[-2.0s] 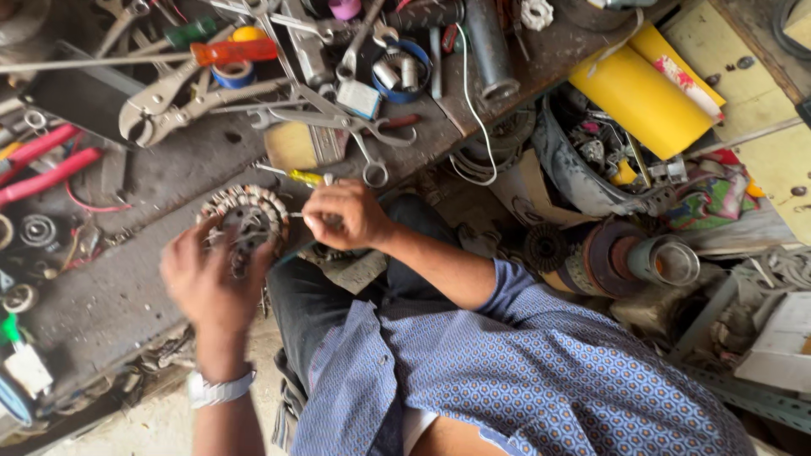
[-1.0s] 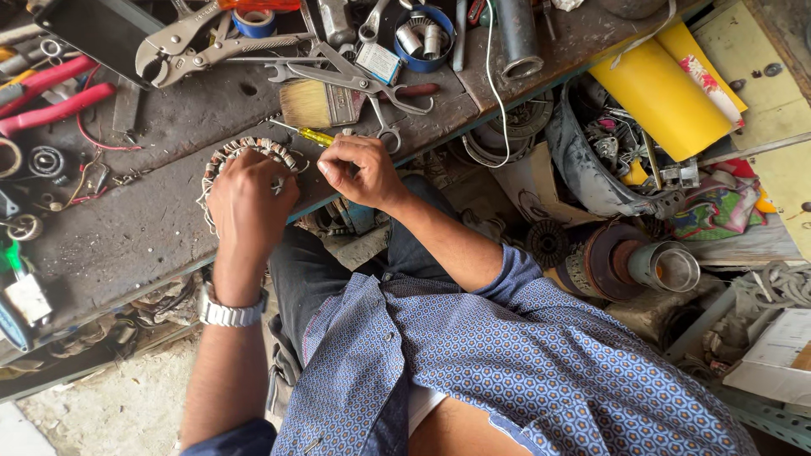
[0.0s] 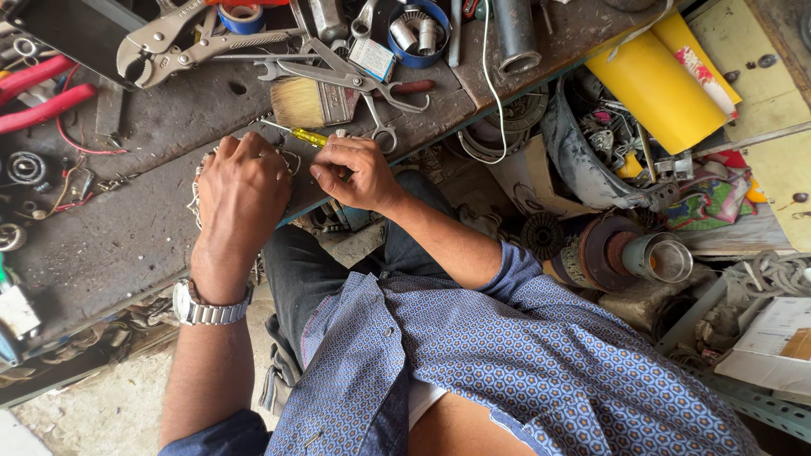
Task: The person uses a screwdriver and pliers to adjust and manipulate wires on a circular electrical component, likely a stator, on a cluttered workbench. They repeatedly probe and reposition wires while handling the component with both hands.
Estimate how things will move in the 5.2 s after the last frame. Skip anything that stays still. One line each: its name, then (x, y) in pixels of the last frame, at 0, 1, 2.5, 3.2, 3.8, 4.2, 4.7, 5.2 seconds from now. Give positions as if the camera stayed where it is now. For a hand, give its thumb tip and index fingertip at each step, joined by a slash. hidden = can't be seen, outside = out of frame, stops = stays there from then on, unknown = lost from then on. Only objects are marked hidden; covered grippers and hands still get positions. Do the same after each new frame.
left hand: (283, 175)/(279, 170) (285, 183)/(278, 179) (194, 181)/(186, 196) (182, 206)/(179, 236) stops
right hand: (311, 167)/(320, 168) (309, 175)/(320, 173) (319, 169)/(316, 163) (317, 171)/(316, 169) (310, 162)/(306, 150) (334, 166)/(338, 173) (301, 175)/(302, 170) (304, 176)/(306, 171)

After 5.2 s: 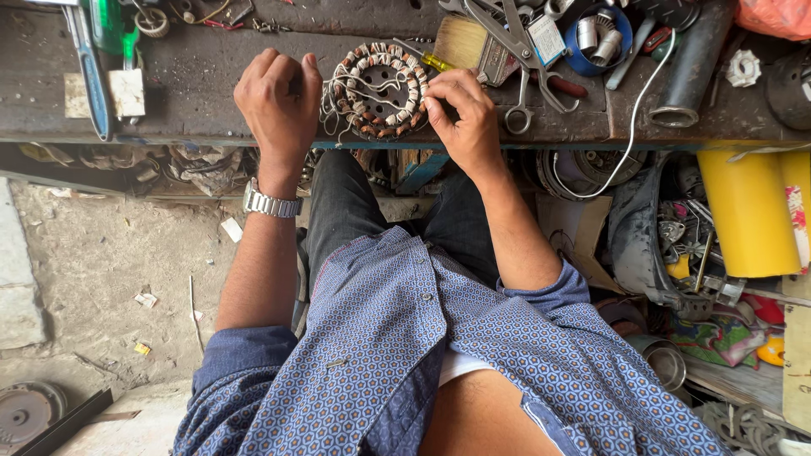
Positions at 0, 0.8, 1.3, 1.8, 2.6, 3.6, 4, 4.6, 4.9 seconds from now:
small yellow-handled screwdriver: (430, 58) (430, 58) (430, 58) (430, 58) (430, 58) (430, 58) (430, 58) (460, 62) (461, 113)
right hand: (428, 101)/(433, 98) (432, 115)/(430, 97) (448, 104)/(460, 119) (440, 99)/(441, 95) (431, 105)/(432, 103) (433, 114)/(426, 105) (444, 91)/(451, 72) (461, 81)/(470, 78) (475, 122)/(474, 111)

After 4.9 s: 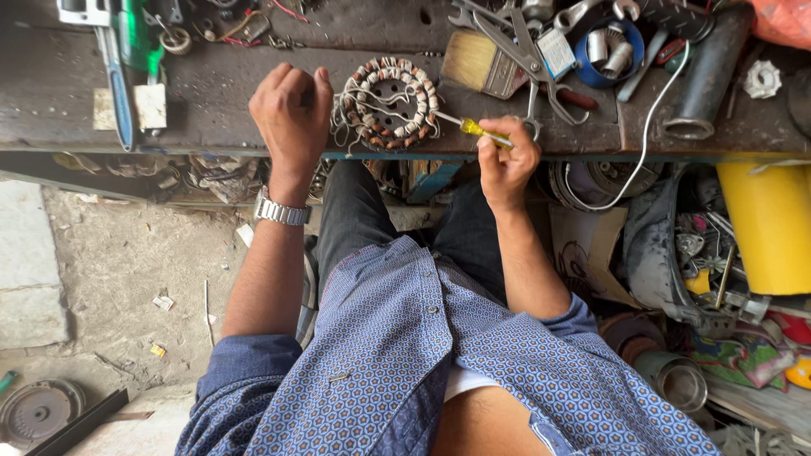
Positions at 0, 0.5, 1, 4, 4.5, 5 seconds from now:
small yellow-handled screwdriver: (471, 127) (475, 128) (475, 126) (483, 113) (480, 109) (482, 103)
left hand: (322, 69)/(305, 103) (322, 68)/(307, 102) (321, 68)/(306, 102) (464, 402)/(485, 382) unknown
right hand: (485, 136)/(485, 124) (487, 138)/(487, 128) (486, 137)/(485, 125) (494, 128)/(492, 116) (487, 124)/(491, 110) (486, 119)/(492, 107)

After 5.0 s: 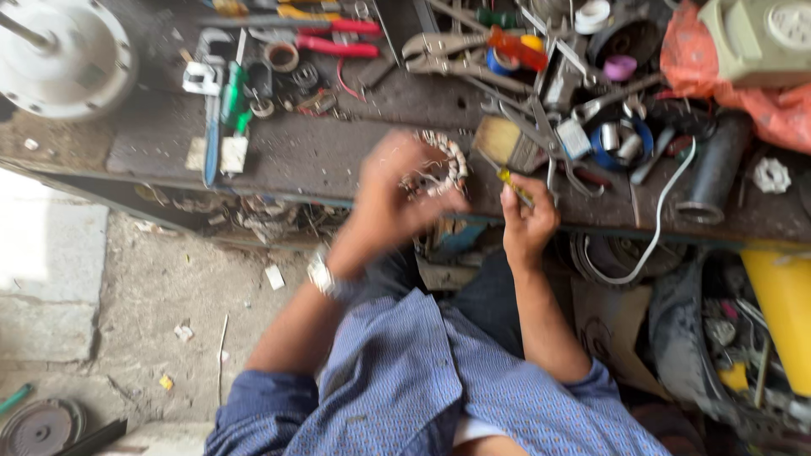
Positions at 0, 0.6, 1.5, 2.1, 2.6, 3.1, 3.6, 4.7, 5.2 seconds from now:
small yellow-handled screwdriver: (507, 177) (488, 191) (473, 199) (578, 200) (485, 203) (484, 199) (500, 180) (523, 173) (520, 168)
round wire-wound stator with white string: (428, 168) (420, 171) (422, 171) (422, 171) (427, 170) (426, 167) (425, 167) (417, 168) (413, 181)
left hand: (457, 215)/(447, 182) (406, 170)/(385, 126) (406, 181)/(390, 148) (407, 168)/(389, 149) (407, 159)/(390, 151) (406, 157)/(388, 150) (403, 156)/(387, 150) (449, 169)/(448, 166) (305, 156)/(291, 162)
right hand: (509, 191)/(516, 181) (492, 196)/(495, 191) (466, 198)/(474, 182) (565, 193)/(576, 175) (475, 202)/(480, 185) (474, 193)/(480, 184) (496, 177)/(492, 175) (517, 164)/(519, 157) (507, 157)/(513, 152)

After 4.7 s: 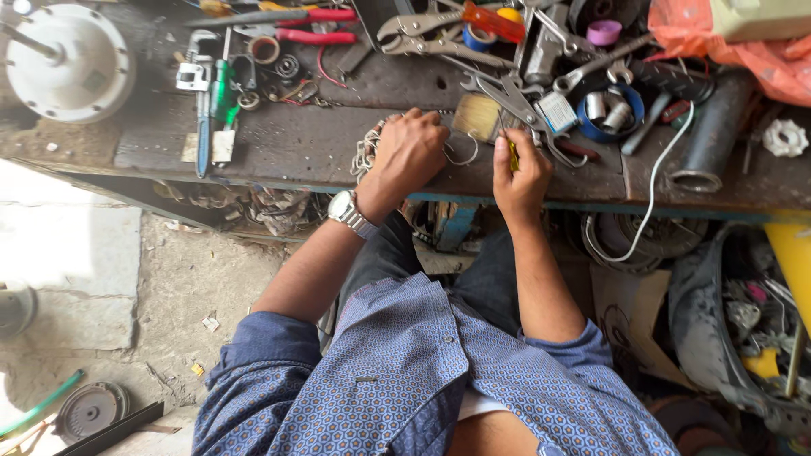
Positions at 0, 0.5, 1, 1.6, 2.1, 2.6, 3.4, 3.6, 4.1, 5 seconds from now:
small yellow-handled screwdriver: (509, 148) (507, 144) (509, 124) (521, 127) (527, 160) (534, 160) (510, 160) (515, 162) (512, 167) (513, 169)
round wire-wound stator with white string: (405, 149) (400, 160) (400, 160) (400, 160) (395, 163) (411, 155) (411, 151) (411, 154) (406, 159) (406, 157)
left hand: (437, 148)/(435, 145) (295, 140)/(281, 146) (299, 158)/(277, 169) (297, 160)/(282, 178) (419, 171)/(413, 164) (445, 158)/(440, 154) (442, 162)/(438, 155) (441, 163)/(438, 154) (440, 163)/(433, 161) (448, 166)/(444, 159)
right hand: (502, 139)/(505, 133) (493, 133)/(499, 128) (494, 118)/(504, 124) (508, 118)/(516, 122) (517, 150)/(530, 146) (527, 143)/(540, 150) (501, 148)/(514, 156) stops

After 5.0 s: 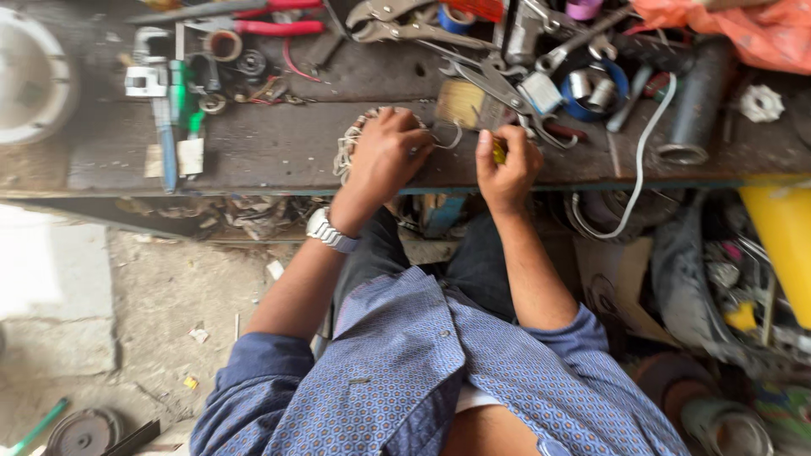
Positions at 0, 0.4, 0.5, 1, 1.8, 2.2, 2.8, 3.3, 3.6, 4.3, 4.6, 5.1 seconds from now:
small yellow-handled screwdriver: (495, 147) (494, 147) (492, 146) (492, 150) (456, 163) (460, 166) (447, 170) (443, 168) (438, 165) (435, 161) (439, 149) (448, 135)
left hand: (429, 150)/(425, 143) (435, 147)/(426, 142) (437, 152)/(432, 142) (439, 174)/(439, 163) (280, 107)/(271, 113) (281, 109)/(274, 121) (279, 108)/(273, 122) (278, 107)/(274, 123) (279, 105)/(274, 121) (277, 106)/(272, 123) (277, 108)/(272, 125) (274, 111)/(268, 128)
right hand: (482, 132)/(495, 137) (482, 131)/(494, 139) (481, 131)/(494, 138) (480, 131)/(493, 139) (448, 162)/(455, 155) (447, 157)/(452, 155) (441, 158)/(446, 159) (436, 156)/(439, 156) (434, 154)/(440, 157) (429, 156)/(436, 156) (429, 142)/(435, 140) (439, 134)/(442, 135)

